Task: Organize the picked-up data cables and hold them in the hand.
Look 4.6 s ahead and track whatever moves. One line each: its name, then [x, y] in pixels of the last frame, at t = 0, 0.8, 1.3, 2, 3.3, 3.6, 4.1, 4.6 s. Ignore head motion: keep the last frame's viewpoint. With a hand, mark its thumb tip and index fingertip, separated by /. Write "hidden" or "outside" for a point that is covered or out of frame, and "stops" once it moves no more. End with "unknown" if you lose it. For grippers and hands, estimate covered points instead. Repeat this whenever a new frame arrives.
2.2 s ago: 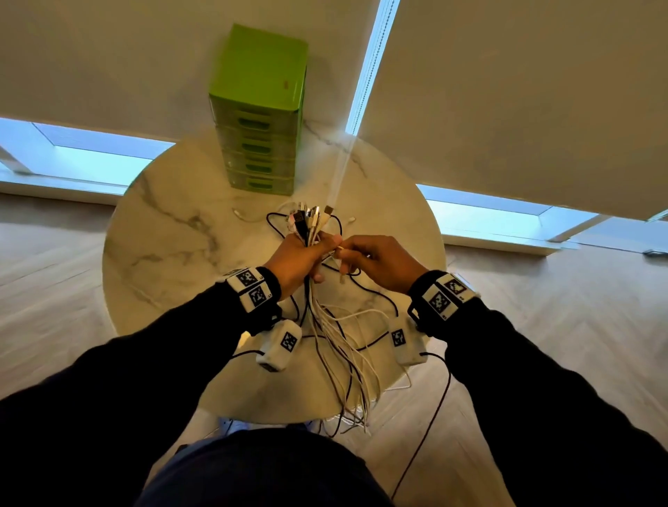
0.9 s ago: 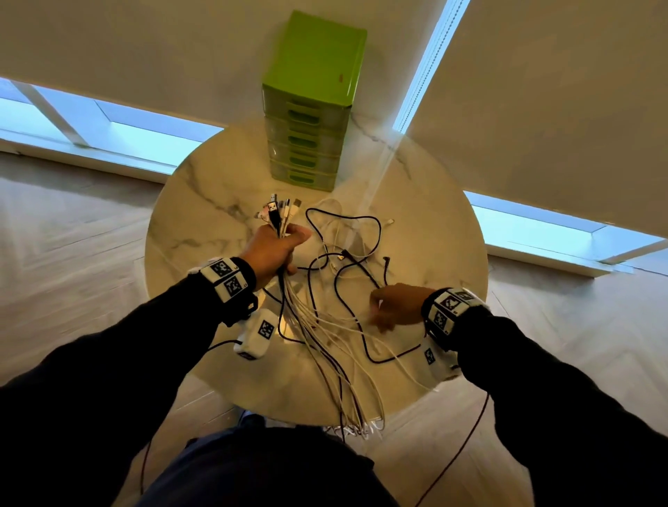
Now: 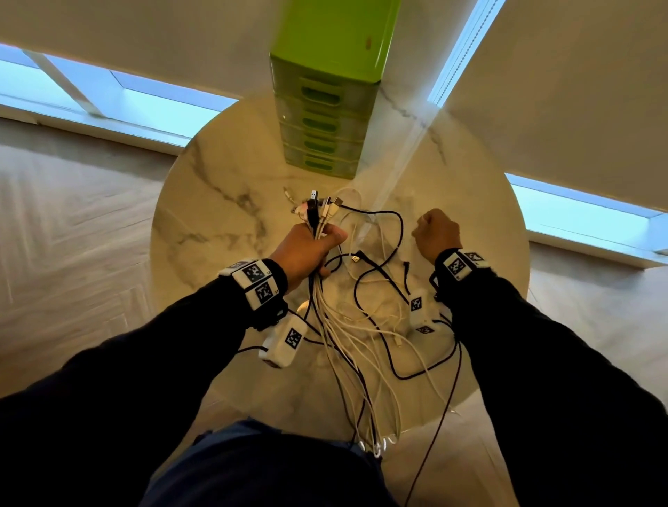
bundle of black and white data cables: [316, 280] [319, 299] [277, 261] [306, 294] [335, 287] [314, 270] [332, 295] [315, 281]
white data cable: [402, 235] [327, 357] [311, 388] [287, 356] [372, 381] [368, 378] [425, 379] [379, 341]
left hand: [343, 232]/[337, 238] [334, 223]/[336, 251] [263, 165]/[276, 202] [306, 203]/[324, 237] [359, 203]/[356, 229] [318, 174]/[331, 198] [390, 239]/[389, 227] [347, 202]/[338, 221]
right hand: [422, 220]/[421, 227] [334, 269]/[333, 267] [363, 287]/[364, 313] [316, 260]/[307, 277] [379, 281]/[381, 304] [412, 313]/[426, 340] [388, 245]/[390, 275] [413, 273]/[417, 299]

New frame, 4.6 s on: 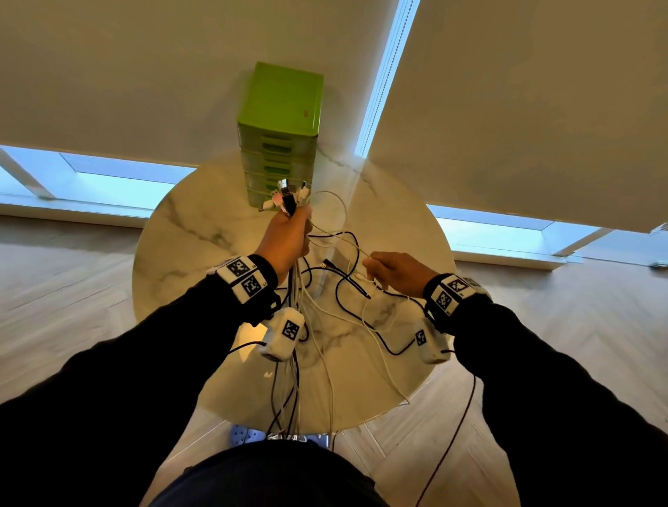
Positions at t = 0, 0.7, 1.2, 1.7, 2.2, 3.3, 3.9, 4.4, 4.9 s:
bundle of black and white data cables: [293, 270] [379, 301] [400, 321] [401, 322] [413, 324] [397, 316] [384, 305] [361, 292] [297, 277]
white data cable: [342, 232] [438, 282] [454, 326] [462, 321] [422, 346] hidden hidden hidden hidden
left hand: [309, 209]/[305, 220] [420, 248]/[416, 258] [442, 274]/[448, 285] [437, 267]/[438, 287] [452, 278]/[450, 298] [426, 259]/[419, 281] [397, 238]/[390, 259] [371, 214]/[370, 226] [292, 202]/[295, 202]
right hand: [365, 258]/[371, 279] [437, 286]/[426, 293] [482, 346]/[500, 321] [474, 334]/[469, 341] [395, 372]/[412, 300] [437, 386]/[457, 331] [388, 364]/[412, 382] [359, 388]/[359, 358] [331, 358]/[346, 338]

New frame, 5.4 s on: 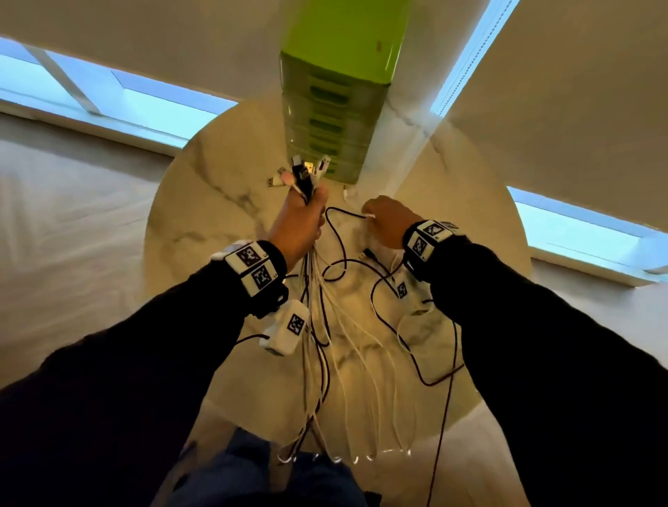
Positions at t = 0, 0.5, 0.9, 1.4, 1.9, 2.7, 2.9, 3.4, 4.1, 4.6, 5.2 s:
bundle of black and white data cables: [312, 270] [303, 266] [314, 266] [310, 289] [290, 269] [295, 264] [286, 254] [274, 273] [237, 259] [274, 279] [233, 264]
white data cable: [374, 230] [346, 198] [327, 217] [325, 249] [348, 272] [321, 242] [334, 244] [311, 198] [329, 213] [326, 216] [318, 222]
left hand: [322, 188]/[322, 195] [310, 200]/[307, 209] [334, 190]/[326, 204] [303, 193]/[309, 218] [287, 158]/[286, 185] [297, 178]/[309, 176] [282, 166]/[295, 161] [302, 195]/[303, 201] [239, 157]/[251, 182] [309, 191]/[319, 205] [234, 157]/[243, 191]
right hand: [368, 220]/[364, 215] [348, 195]/[349, 195] [324, 216]/[322, 215] [331, 254]/[344, 266] [378, 286]/[381, 294] [334, 256]/[340, 271] [360, 282]/[368, 295] [309, 187]/[310, 200] [385, 233]/[387, 239] [341, 203]/[334, 217] [365, 242]/[380, 268]

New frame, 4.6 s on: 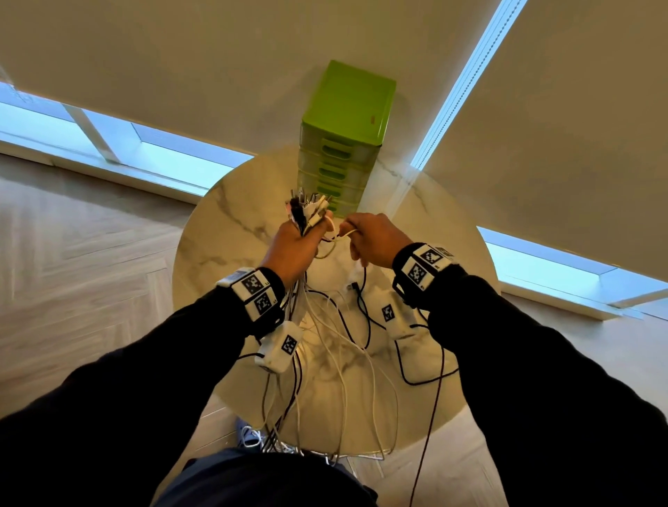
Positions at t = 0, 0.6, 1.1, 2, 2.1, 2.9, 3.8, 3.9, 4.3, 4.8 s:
bundle of black and white data cables: [296, 284] [264, 273] [302, 281] [340, 285] [360, 299] [318, 297] [372, 317] [387, 328] [438, 355] [445, 369]
white data cable: [337, 236] [331, 241] [327, 226] [398, 299] [413, 314] [399, 304] [414, 333] [426, 340] [488, 346] [528, 353]
left hand: [326, 217]/[332, 228] [271, 192]/[276, 217] [324, 209]/[329, 237] [364, 208]/[370, 222] [397, 224]/[401, 239] [355, 224]/[351, 232] [414, 252]/[416, 266] [435, 264]/[437, 277] [502, 294]/[500, 308] [505, 311]/[503, 328]
right hand: [348, 228]/[342, 239] [366, 258]/[378, 279] [324, 239]/[323, 248] [441, 312]/[422, 303] [443, 326]/[432, 321] [448, 302]/[442, 321] [446, 344]/[455, 347] [440, 342]/[457, 326] [499, 367]/[493, 381] [546, 372]/[526, 376]

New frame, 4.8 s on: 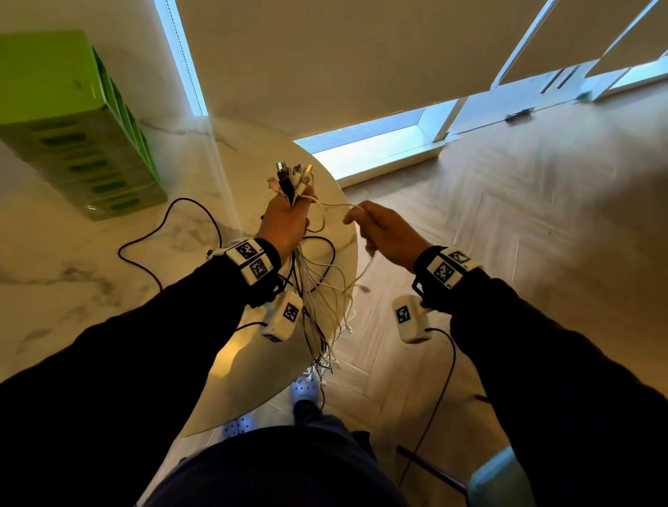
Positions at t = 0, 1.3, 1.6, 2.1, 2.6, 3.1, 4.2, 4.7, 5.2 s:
bundle of black and white data cables: [297, 263] [298, 262] [290, 257] [288, 258] [292, 247] [310, 205] [156, 291] outside outside
white data cable: [339, 206] [327, 268] [307, 219] hidden hidden hidden hidden hidden hidden
left hand: [306, 186]/[314, 201] [303, 186]/[317, 205] [288, 183]/[304, 196] [283, 187]/[293, 207] [277, 193]/[275, 218] [277, 129]/[283, 150] [115, 208]/[144, 231] [112, 340]/[111, 350] outside
right hand: [354, 210]/[349, 224] [333, 265]/[323, 232] [315, 222]/[318, 231] [320, 277]/[330, 216] [306, 279]/[317, 288] [336, 254]/[346, 241] [112, 263]/[100, 267] outside outside

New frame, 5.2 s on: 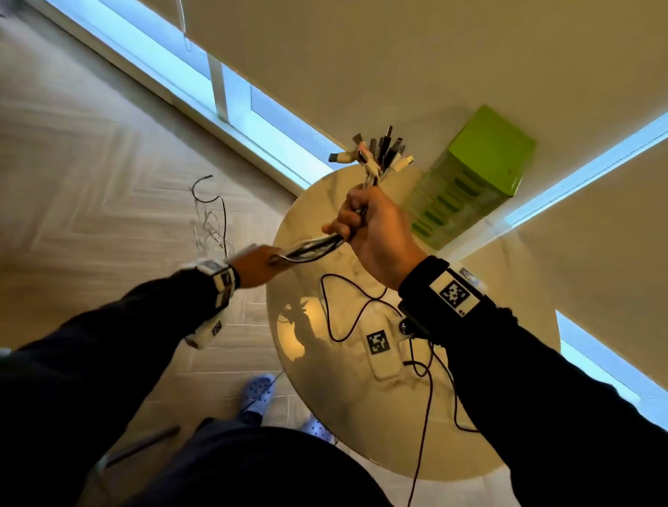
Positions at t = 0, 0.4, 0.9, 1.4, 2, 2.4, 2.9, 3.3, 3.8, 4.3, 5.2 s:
bundle of black and white data cables: [322, 246] [354, 246] [370, 280] [396, 286] [405, 317] [412, 330] [413, 324] [388, 267] [392, 298] [383, 264] [387, 259]
black data cable with angled plugs: [365, 301] [365, 301] [365, 301] [365, 301] [415, 333] [447, 334] [450, 303] [408, 322] [457, 283] [417, 300] [387, 293]
left hand: [292, 260]/[280, 270] [316, 257]/[317, 239] [414, 234]/[417, 264] [439, 242]/[427, 256] [444, 274]/[435, 285] [458, 307]/[442, 298] [450, 259]/[438, 296] [402, 188]/[405, 215] [421, 229]/[425, 263] [406, 188]/[408, 211] [410, 185]/[409, 208]
right hand: [352, 199]/[363, 209] [391, 198]/[397, 202] [356, 277]/[367, 282] [392, 340]/[395, 322] [430, 336]/[435, 340] [515, 305]/[514, 307] [435, 296]/[433, 299] [430, 336]/[428, 348] [424, 261]/[413, 257] [430, 310]/[432, 328] [410, 296]/[411, 317]

